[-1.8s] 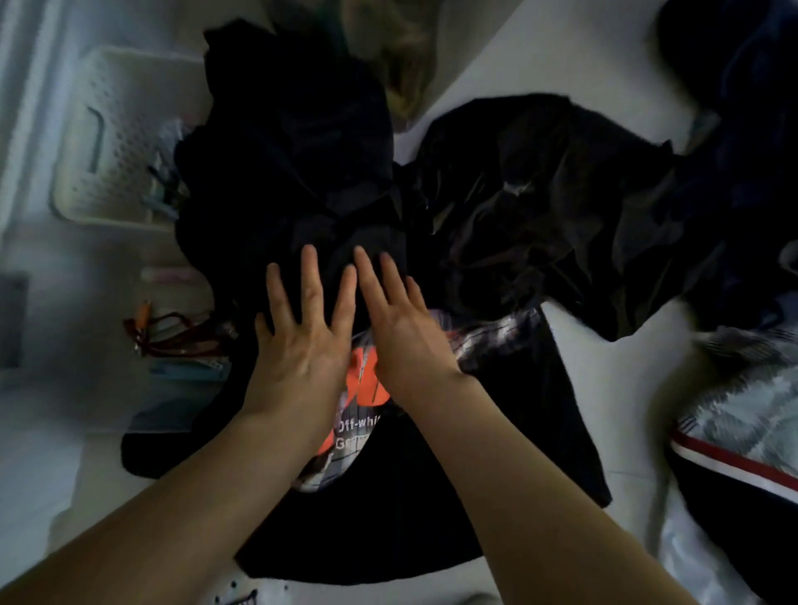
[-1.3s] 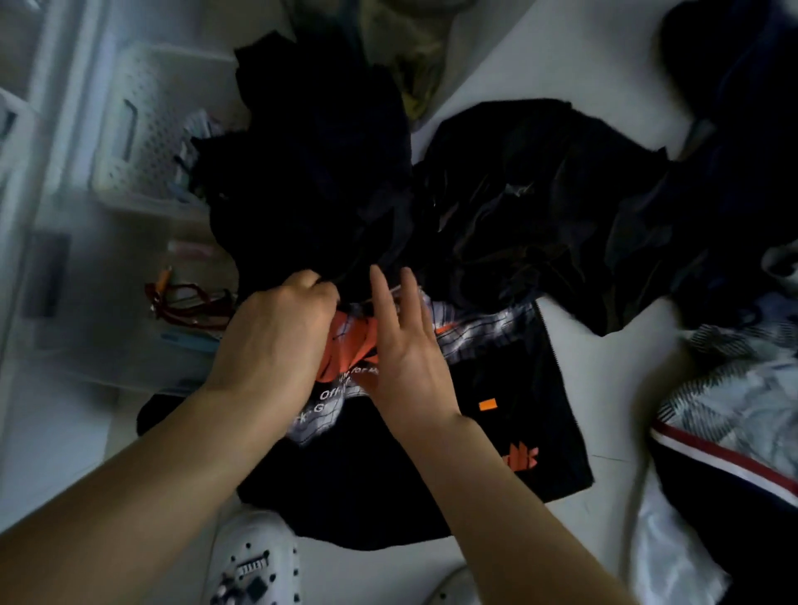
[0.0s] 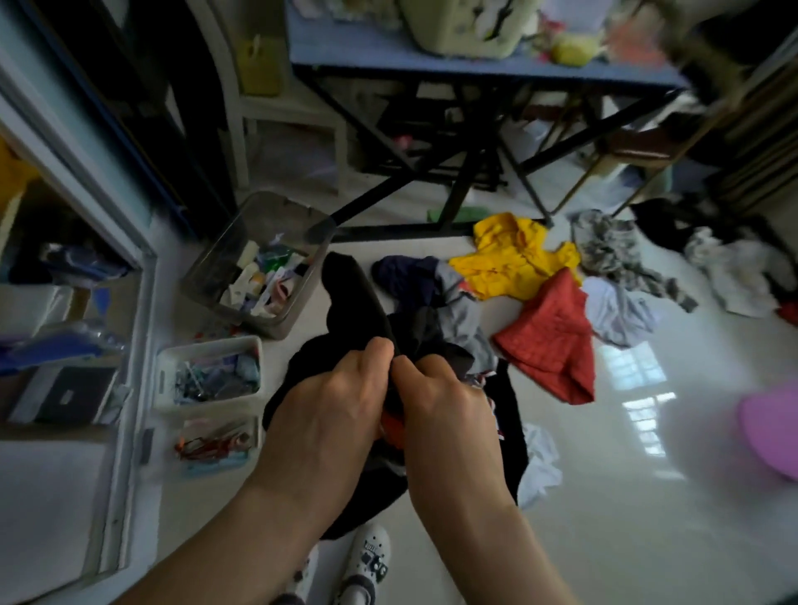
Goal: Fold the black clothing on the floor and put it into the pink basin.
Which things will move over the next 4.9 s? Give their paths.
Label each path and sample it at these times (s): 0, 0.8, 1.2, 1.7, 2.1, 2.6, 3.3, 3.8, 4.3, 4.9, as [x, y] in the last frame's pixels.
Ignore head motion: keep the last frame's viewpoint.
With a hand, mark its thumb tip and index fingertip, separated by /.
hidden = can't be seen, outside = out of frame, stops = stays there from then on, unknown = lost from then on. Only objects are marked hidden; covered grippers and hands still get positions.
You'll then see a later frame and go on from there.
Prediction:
black garment with orange and plaid print: [380, 405] outside outside outside outside outside outside outside outside outside
left hand: [379, 409]/[379, 367] outside outside outside outside outside outside outside outside outside
right hand: [392, 418]/[394, 395] outside outside outside outside outside outside outside outside outside

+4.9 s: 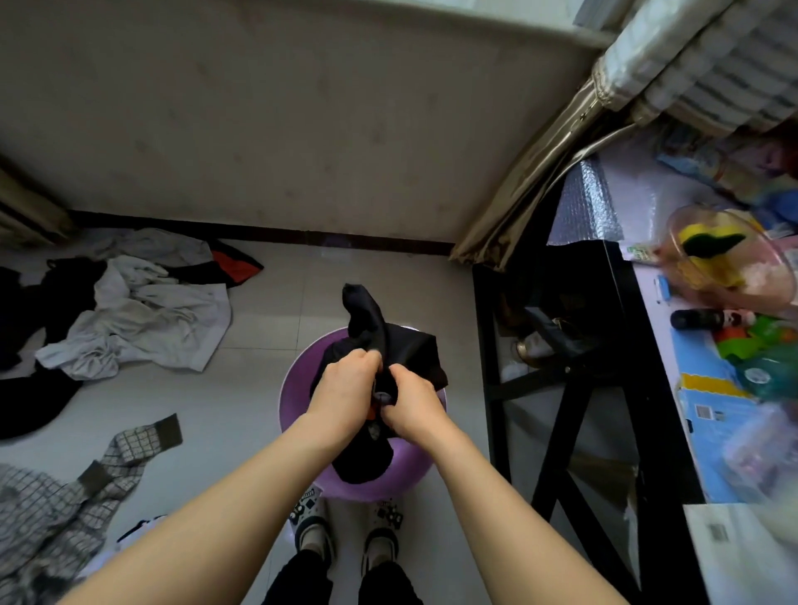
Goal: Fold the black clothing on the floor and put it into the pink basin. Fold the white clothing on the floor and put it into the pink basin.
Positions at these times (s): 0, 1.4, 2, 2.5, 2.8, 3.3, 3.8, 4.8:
white shirt with dark trim: [118, 546] [118, 546] [118, 546] [118, 546] [166, 581] [112, 572] [53, 473] [341, 412]
left hand: [367, 389]/[374, 376] outside outside outside outside outside outside [302, 433]/[320, 390]
right hand: [384, 405]/[380, 382] outside outside [140, 598]/outside [141, 588]/[130, 595] [63, 603]/outside [8, 541]/outside [323, 431]/[319, 392]

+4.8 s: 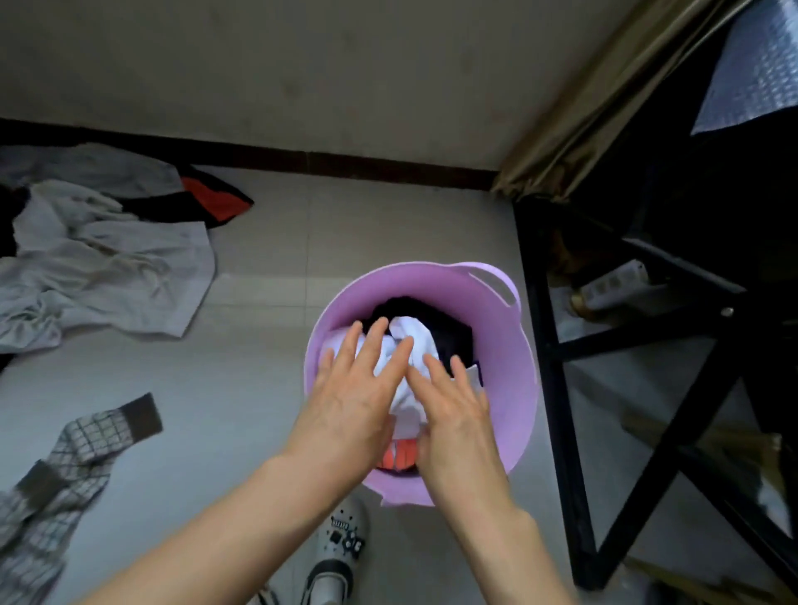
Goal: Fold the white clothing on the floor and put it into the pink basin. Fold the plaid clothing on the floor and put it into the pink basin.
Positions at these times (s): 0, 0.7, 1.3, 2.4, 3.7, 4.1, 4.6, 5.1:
beige plaid sweater with brown cuffs: [52, 493] [52, 493] [52, 493] outside hidden hidden outside [463, 273]
left hand: [374, 422]/[398, 348] [74, 410]/outside outside outside unknown
right hand: [424, 418]/[403, 351] [136, 415]/[37, 306] outside outside unknown

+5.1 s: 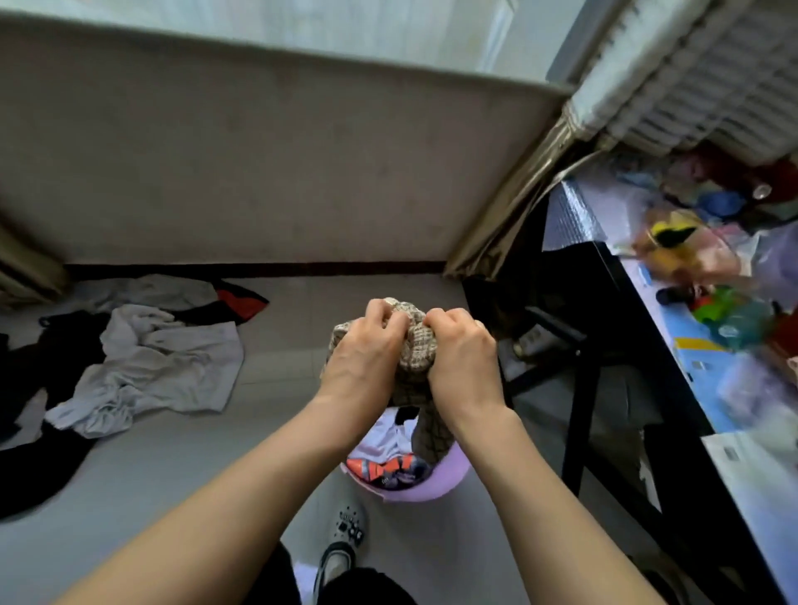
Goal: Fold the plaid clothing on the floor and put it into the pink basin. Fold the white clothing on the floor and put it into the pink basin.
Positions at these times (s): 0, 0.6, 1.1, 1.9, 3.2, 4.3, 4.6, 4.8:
beige plaid sweater with brown cuffs: [411, 355] [348, 366] stops
off-white garment: [156, 368] [156, 368] [156, 368] [156, 368] [156, 360] [28, 176] [58, 168] [137, 194]
left hand: [383, 350]/[399, 331] [391, 352]/[401, 291] [111, 298]/[52, 207] outside [138, 356]/[141, 354] outside [13, 151]/[17, 137] [102, 169]/[114, 156]
right hand: [449, 344]/[430, 333] [439, 348]/[427, 301] [141, 288]/[89, 212] [32, 274]/outside [155, 352]/[157, 353] [46, 190]/[29, 177] [61, 162]/[48, 153] [137, 176]/[126, 174]

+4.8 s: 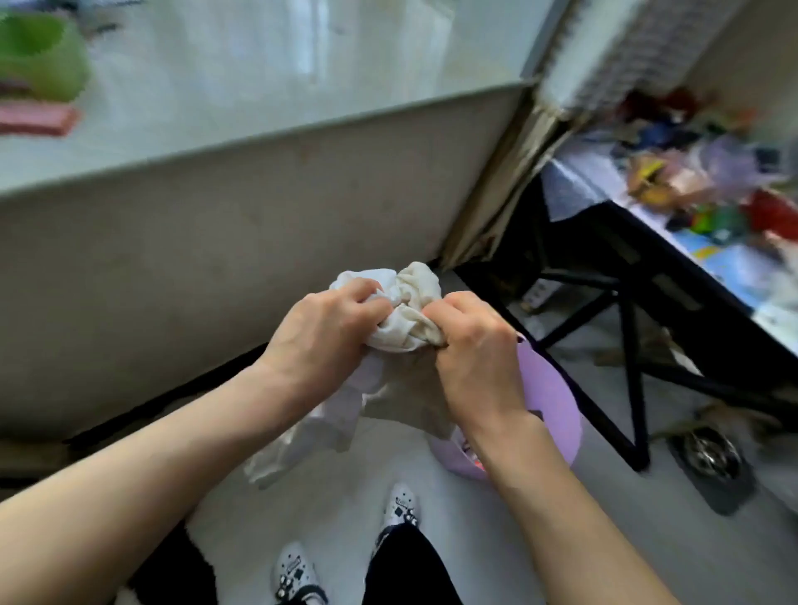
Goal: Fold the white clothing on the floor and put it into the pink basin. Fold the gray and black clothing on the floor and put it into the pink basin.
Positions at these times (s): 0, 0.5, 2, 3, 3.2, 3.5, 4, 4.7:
off-white garment: [387, 343] [634, 338] [536, 386] stops
left hand: [362, 336]/[377, 319] [633, 319]/[658, 306] [592, 283]/[583, 210] [100, 401]/outside [115, 406]/[31, 368] [165, 436]/[112, 412] [213, 426]/[183, 404] [206, 416]/[207, 411]
right hand: [430, 329]/[429, 333] [709, 339]/[697, 326] [601, 288]/[610, 213] [165, 354]/[76, 283] [174, 351]/[104, 301] [206, 390]/[158, 362] [222, 417]/[189, 398] [227, 405]/[217, 403]

